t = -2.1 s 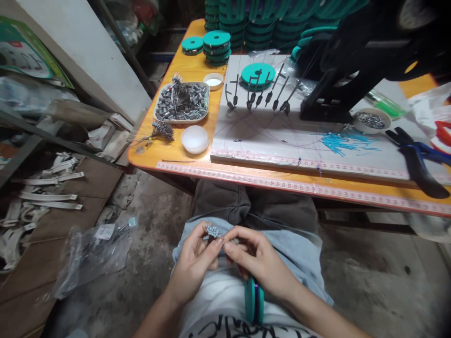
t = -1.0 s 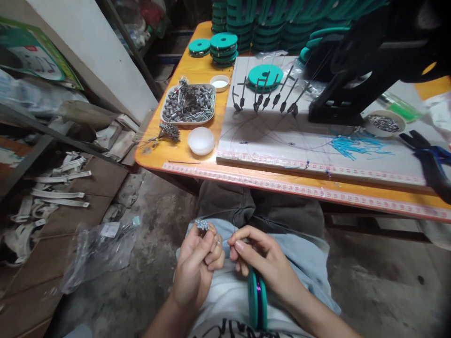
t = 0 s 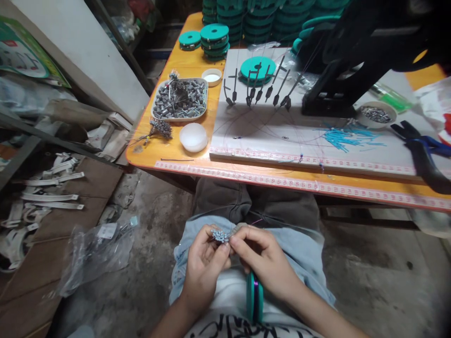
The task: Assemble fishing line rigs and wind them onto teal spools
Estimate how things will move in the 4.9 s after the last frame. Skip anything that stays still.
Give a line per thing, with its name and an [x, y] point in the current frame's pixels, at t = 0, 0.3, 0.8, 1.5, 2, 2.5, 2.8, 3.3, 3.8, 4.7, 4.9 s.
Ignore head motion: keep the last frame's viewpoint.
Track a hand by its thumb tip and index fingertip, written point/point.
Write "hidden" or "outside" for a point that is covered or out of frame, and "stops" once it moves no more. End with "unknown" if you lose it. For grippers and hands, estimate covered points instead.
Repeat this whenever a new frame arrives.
teal spool with purple line: [254, 298] [256, 299] [257, 297] [256, 293] [256, 291] [257, 288] [257, 289] [258, 294] [259, 309] outside outside
bunch of small gray rig beads on wires: [220, 236] [216, 232] [217, 235] [208, 226] [213, 222] [214, 226] [212, 224] [211, 224] [212, 231] [215, 255] [214, 254]
left hand: [228, 240]/[224, 244] [227, 235]/[224, 239] [228, 236]/[222, 245] [222, 228]/[217, 231] [230, 227]/[223, 230] [233, 229]/[224, 233] [231, 228]/[221, 235] [228, 230]/[220, 235] [231, 238]/[224, 243] [237, 268]/[223, 273] [236, 267]/[223, 273]
right hand: [229, 238]/[231, 257] [229, 241]/[232, 243] [231, 240]/[233, 240] [241, 234]/[235, 249] [237, 237]/[232, 249] [239, 229]/[233, 233] [241, 229]/[234, 239] [233, 235]/[229, 242] [234, 246]/[227, 240] [236, 268]/[228, 262] [236, 268]/[229, 263]

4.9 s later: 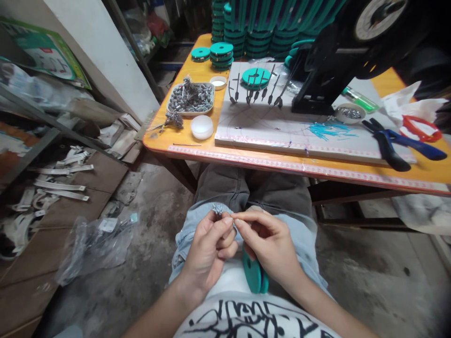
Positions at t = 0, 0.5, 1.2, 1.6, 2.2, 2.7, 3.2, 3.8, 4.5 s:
right hand: [235, 222]/[230, 220] [236, 222]/[229, 220] [237, 225]/[228, 221] [236, 224]/[225, 217] [235, 225]/[229, 224] [241, 218]/[233, 218] [234, 226]/[234, 232] [235, 228]/[237, 235] [234, 228]/[238, 238]

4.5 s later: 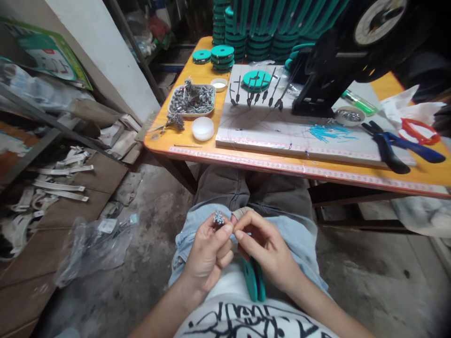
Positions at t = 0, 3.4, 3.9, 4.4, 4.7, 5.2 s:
teal spool with purple line: [254, 280] hidden hidden hidden [248, 237] [248, 237]
bunch of small gray rig beads on wires: [218, 218] hidden [203, 73] stops
left hand: [237, 223]/[226, 227] [218, 77]/[214, 76] [188, 58]/[189, 58] [217, 189]/[215, 194] [228, 200]/[225, 203] [227, 204]/[225, 204]

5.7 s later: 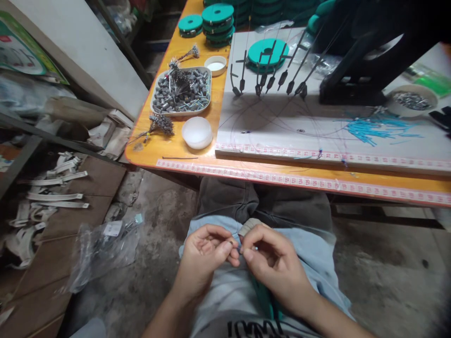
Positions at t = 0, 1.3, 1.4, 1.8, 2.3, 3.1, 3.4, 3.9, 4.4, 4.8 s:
teal spool with purple line: [266, 300] [265, 279] [262, 257] [254, 268] stops
left hand: [234, 244]/[229, 238] [229, 240]/[229, 228] [241, 242]/[245, 217] [249, 233]/[256, 226] [270, 237]/[267, 230] [266, 236]/[261, 233] [265, 236]/[259, 234] stops
right hand: [243, 250]/[246, 261] [238, 249]/[237, 255] [241, 250]/[241, 256] [262, 233]/[259, 239] [271, 224]/[268, 230] [271, 235]/[272, 239] [274, 244]/[272, 243] [273, 244]/[270, 244] stops

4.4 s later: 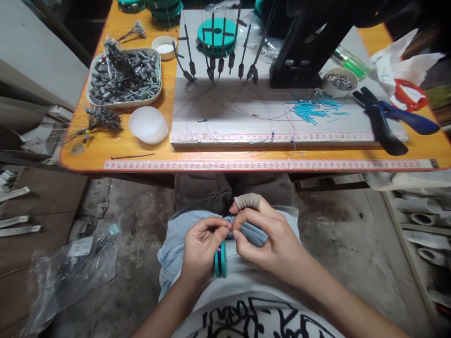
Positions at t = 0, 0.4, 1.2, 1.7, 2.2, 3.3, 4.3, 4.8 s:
left hand: [230, 228]/[227, 226] [230, 227]/[227, 226] [233, 233]/[224, 230] [231, 234]/[225, 235] [226, 230]/[223, 230] [225, 223]/[225, 227] [223, 219]/[225, 225] [205, 209]/[208, 216]
right hand: [239, 232]/[236, 233] [239, 231]/[236, 233] [237, 228]/[234, 233] [237, 231]/[232, 232] [238, 231]/[236, 232] [235, 227]/[235, 229] [226, 259]/[238, 242] [233, 289]/[240, 249]

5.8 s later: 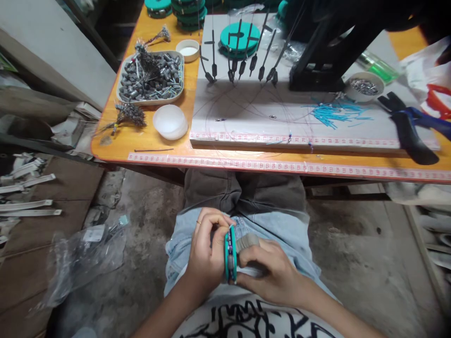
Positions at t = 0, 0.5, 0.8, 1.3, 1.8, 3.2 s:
teal spool with purple line: [230, 254] [227, 284] [227, 285] [225, 286] [225, 290] [224, 292]
left hand: [220, 225]/[227, 233] [218, 250]/[225, 260] [220, 249]/[227, 260] [217, 254]/[223, 264] [222, 249]/[228, 261] [218, 265]/[225, 274]
right hand: [235, 274]/[242, 271] [235, 248]/[231, 250] [231, 252]/[230, 244] [238, 244]/[248, 244] [243, 267]/[242, 272] [242, 270]/[237, 259]

